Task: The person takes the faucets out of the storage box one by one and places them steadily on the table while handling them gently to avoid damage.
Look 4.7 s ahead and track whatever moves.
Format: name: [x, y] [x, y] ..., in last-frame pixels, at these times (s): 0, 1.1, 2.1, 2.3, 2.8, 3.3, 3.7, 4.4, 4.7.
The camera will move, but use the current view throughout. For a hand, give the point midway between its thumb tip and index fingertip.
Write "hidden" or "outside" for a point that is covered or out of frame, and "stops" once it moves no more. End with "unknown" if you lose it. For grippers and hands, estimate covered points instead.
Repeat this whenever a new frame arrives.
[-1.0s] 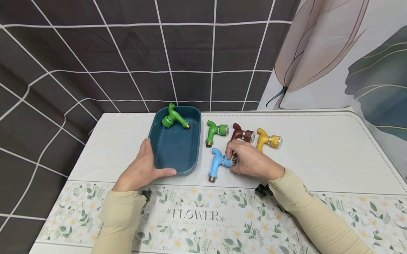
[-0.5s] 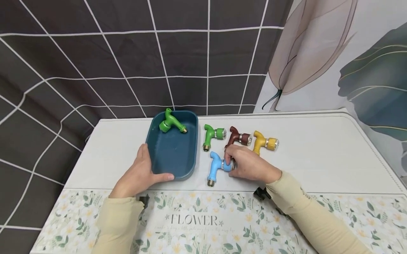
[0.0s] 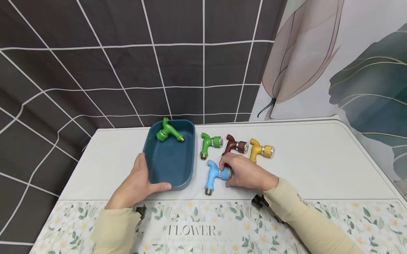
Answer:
light blue faucet: [215, 173] [202, 188] stops
right hand: [226, 179] [204, 151] [179, 142] [177, 141] [170, 140] [165, 139] [166, 140] [160, 137] [159, 136]

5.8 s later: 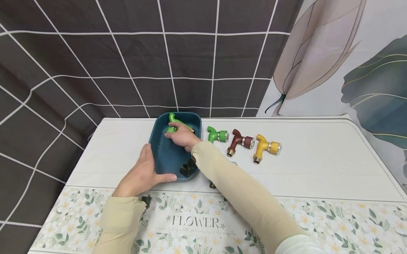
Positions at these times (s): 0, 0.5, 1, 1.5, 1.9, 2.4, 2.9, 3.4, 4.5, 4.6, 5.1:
larger green faucet: [173, 122] [174, 125] [172, 125] [176, 124] [181, 123] [188, 123] [203, 124] [212, 127] [238, 141] [240, 142] [248, 152]
right hand: [168, 128] [171, 130] [170, 132] [174, 133] [180, 131] [187, 132] [205, 129] [216, 133] [246, 144] [249, 145] [258, 155]

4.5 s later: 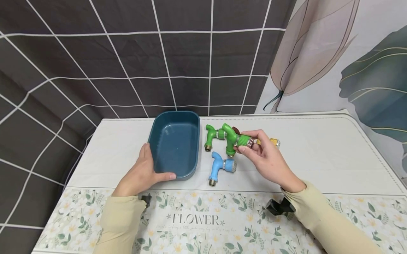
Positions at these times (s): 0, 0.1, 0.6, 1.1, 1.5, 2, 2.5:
larger green faucet: [235, 138] [237, 140] [245, 150] [248, 160] [248, 165] [250, 166] [250, 169]
right hand: [243, 142] [247, 143] [256, 152] [261, 160] [261, 163] stops

